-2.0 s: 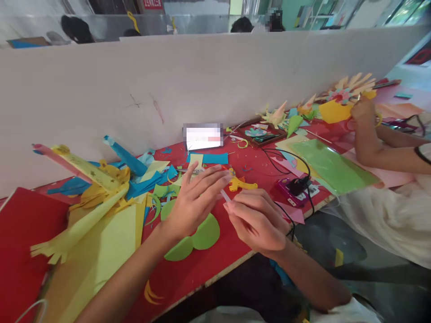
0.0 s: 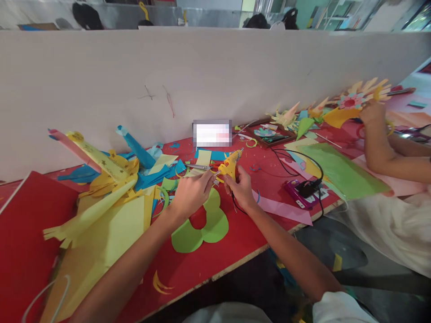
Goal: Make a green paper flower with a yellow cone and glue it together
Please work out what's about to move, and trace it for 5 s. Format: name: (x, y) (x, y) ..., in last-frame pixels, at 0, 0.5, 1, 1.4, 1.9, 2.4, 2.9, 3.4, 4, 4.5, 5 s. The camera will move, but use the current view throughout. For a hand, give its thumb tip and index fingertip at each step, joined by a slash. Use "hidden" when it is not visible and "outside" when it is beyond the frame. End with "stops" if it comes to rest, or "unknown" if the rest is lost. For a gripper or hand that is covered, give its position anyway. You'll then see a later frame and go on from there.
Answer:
yellow hot glue gun: (230, 165) (236, 166) (237, 166) (235, 166) (236, 168) (235, 168) (236, 170) (237, 170) (229, 169) stops
long translucent glue stick: (185, 193) (187, 195) (187, 197) (184, 200) (183, 206) (182, 198) (189, 196) (187, 200) (183, 204) (182, 206) (181, 207)
left hand: (212, 177)/(210, 180) (214, 178)/(211, 182) (215, 178)/(215, 187) (216, 180)/(217, 178) (217, 180)/(219, 182) (213, 182)/(214, 187) (221, 181)/(218, 188) (214, 184)/(217, 188) stops
right hand: (223, 173)/(229, 173) (225, 177)/(235, 177) (225, 177)/(235, 177) (225, 176)/(232, 176) (226, 179)/(234, 178) (224, 179)/(232, 178) (225, 181)/(233, 179) (225, 182)/(235, 182) (223, 177)/(227, 178) (223, 177)/(228, 181) (221, 178)/(225, 179)

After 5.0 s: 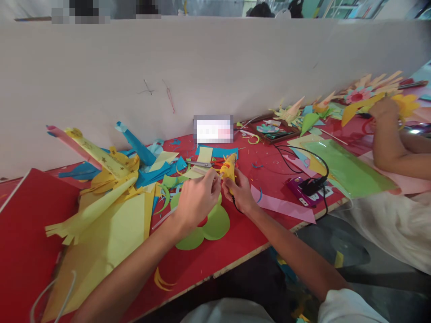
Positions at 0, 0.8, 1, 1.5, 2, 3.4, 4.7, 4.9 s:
yellow hot glue gun: (229, 168) (248, 159) (261, 151) (250, 151) (245, 155) (239, 155) (222, 181) (222, 181)
long translucent glue stick: (182, 205) (211, 181) (218, 179) (259, 207) (251, 208) (296, 168) (271, 150) (271, 151)
green paper flower cutout: (201, 222) (201, 222) (217, 207) (213, 201) (218, 203) (200, 200) (201, 209) (201, 209)
left hand: (216, 180)/(217, 182) (213, 188)/(217, 177) (214, 184)/(217, 186) (256, 197)/(252, 194) (208, 199)/(208, 185) (180, 187)/(182, 184) (199, 205)/(201, 193) (199, 204)/(200, 192)
right hand: (222, 176)/(227, 176) (240, 164)/(246, 167) (249, 160)/(255, 160) (255, 160)/(253, 153) (251, 163)/(249, 156) (228, 160)/(236, 166) (225, 183)/(216, 177) (223, 183)/(216, 178)

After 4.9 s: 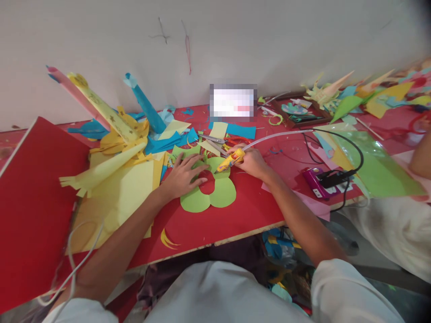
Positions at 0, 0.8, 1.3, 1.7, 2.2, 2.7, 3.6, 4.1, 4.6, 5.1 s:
yellow hot glue gun: (232, 159) (233, 162) (232, 163) (233, 162) (235, 159) (245, 145) (225, 153) (226, 153) (221, 157) (221, 155)
long translucent glue stick: (296, 132) (296, 131) (296, 131) (296, 131) (297, 130) (304, 124) (269, 111) (274, 128) (270, 133) (272, 133)
left hand: (206, 178)/(208, 167) (205, 180)/(211, 173) (206, 189)/(213, 183) (203, 181)/(209, 176) (196, 167)/(197, 156) (196, 170)/(197, 157) (193, 167)/(186, 154) (193, 174)/(187, 160) (185, 164)/(189, 162) (185, 164)/(188, 164)
right hand: (233, 161)/(226, 155) (233, 161)/(226, 159) (232, 166)/(228, 160) (234, 165)/(227, 159) (234, 161)/(229, 153) (236, 150)/(236, 137) (227, 154)/(220, 146) (226, 154)/(221, 145) (222, 158)/(216, 149) (223, 157)/(217, 147)

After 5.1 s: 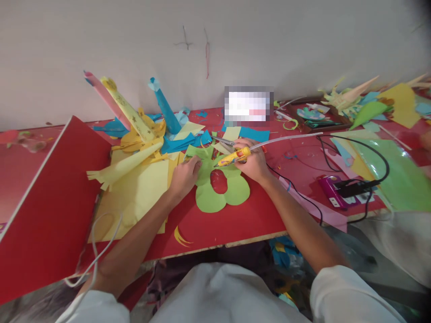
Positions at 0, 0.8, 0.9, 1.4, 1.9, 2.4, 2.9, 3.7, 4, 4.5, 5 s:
yellow hot glue gun: (235, 157) (229, 165) (229, 164) (231, 161) (228, 163) (229, 163) (233, 160) (231, 163) (233, 161) stops
long translucent glue stick: (290, 137) (279, 133) (279, 130) (281, 131) (277, 133) (279, 133) (284, 133) (280, 133) (289, 135) (294, 134) (289, 133)
right hand: (236, 159)/(231, 149) (230, 163)/(220, 158) (231, 162)/(221, 158) (234, 160)/(225, 157) (230, 164)/(225, 160) (232, 161)/(223, 159) (235, 160)/(228, 156) (235, 161)/(223, 157) (237, 161)/(227, 157) (239, 160)/(232, 157) (236, 161)/(231, 157)

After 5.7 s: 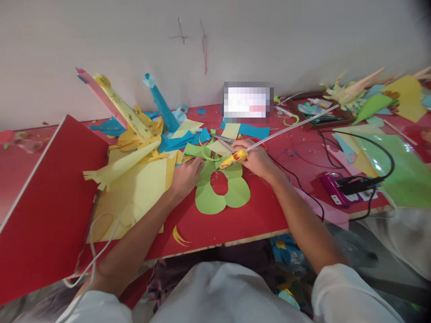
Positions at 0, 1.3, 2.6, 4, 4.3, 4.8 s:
yellow hot glue gun: (234, 159) (231, 156) (222, 167) (222, 170) (223, 166) (224, 163)
long translucent glue stick: (290, 127) (285, 135) (282, 132) (280, 133) (281, 134) (279, 130)
right hand: (239, 157)/(230, 156) (236, 157)/(230, 153) (227, 163)/(220, 166) (227, 165)/(221, 168) (225, 168)/(224, 166) (227, 165)/(227, 161)

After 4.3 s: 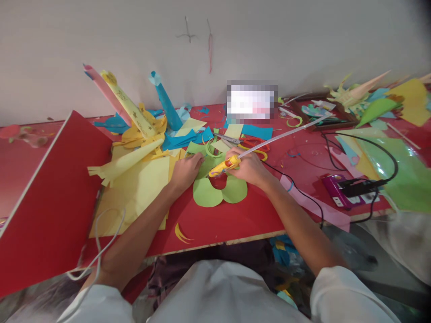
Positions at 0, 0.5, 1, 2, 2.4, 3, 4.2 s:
long translucent glue stick: (284, 135) (283, 131) (272, 133) (271, 135) (276, 132) (278, 130) (311, 118)
left hand: (202, 160)/(202, 161) (201, 160)/(202, 161) (201, 160)/(202, 161) (255, 143)/(255, 147) (250, 147)/(247, 154) stops

